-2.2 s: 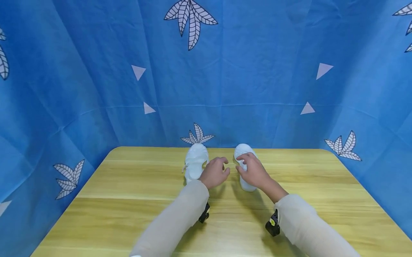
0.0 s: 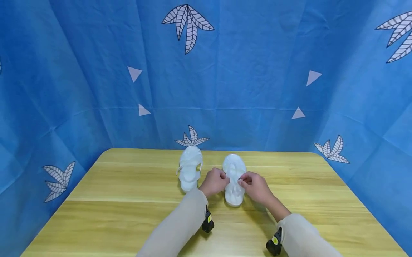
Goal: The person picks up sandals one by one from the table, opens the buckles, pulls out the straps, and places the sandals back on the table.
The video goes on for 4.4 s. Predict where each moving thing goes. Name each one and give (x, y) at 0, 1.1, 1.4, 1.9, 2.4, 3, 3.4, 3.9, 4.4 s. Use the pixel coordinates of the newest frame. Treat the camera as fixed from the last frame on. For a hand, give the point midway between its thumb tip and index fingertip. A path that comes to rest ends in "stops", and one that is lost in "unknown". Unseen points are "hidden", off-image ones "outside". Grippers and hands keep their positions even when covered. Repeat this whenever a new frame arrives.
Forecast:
white buckled sandal: (234, 179) (229, 200) (230, 207) (230, 216) stops
left hand: (228, 180) (224, 203) (224, 210) (224, 220) (225, 221) (227, 202) (244, 202) (242, 218) (238, 224)
right hand: (240, 180) (238, 201) (239, 210) (240, 219) (241, 221) (242, 225) (244, 227) stops

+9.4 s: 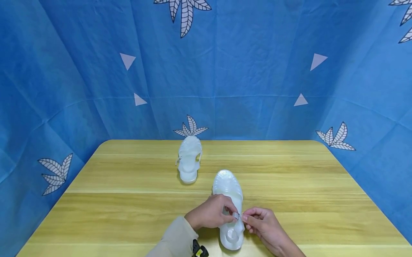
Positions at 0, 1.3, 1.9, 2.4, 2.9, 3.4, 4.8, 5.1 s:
right hand: (243, 216) (237, 213) (236, 213) (234, 211) (235, 210) (241, 213) stops

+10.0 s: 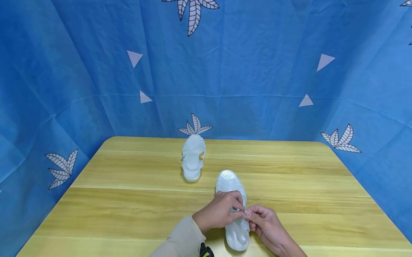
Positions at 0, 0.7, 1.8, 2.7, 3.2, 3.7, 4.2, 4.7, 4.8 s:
left hand: (248, 214) (246, 214) (247, 215) (243, 213) (240, 209) (238, 208) (231, 199) (225, 225) (226, 227)
right hand: (247, 212) (249, 217) (246, 215) (246, 215) (245, 215) (245, 214) (245, 216) (248, 224) (247, 226)

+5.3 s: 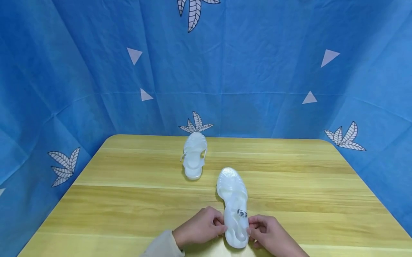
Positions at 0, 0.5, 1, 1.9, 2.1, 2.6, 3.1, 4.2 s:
white buckled sandal: (234, 207) (230, 191) (228, 179) (224, 165) (223, 162) (222, 159) stops
left hand: (228, 228) (225, 210) (224, 195) (221, 179) (220, 177) stops
right hand: (246, 225) (240, 207) (238, 192) (234, 175) (232, 173) (231, 169) stops

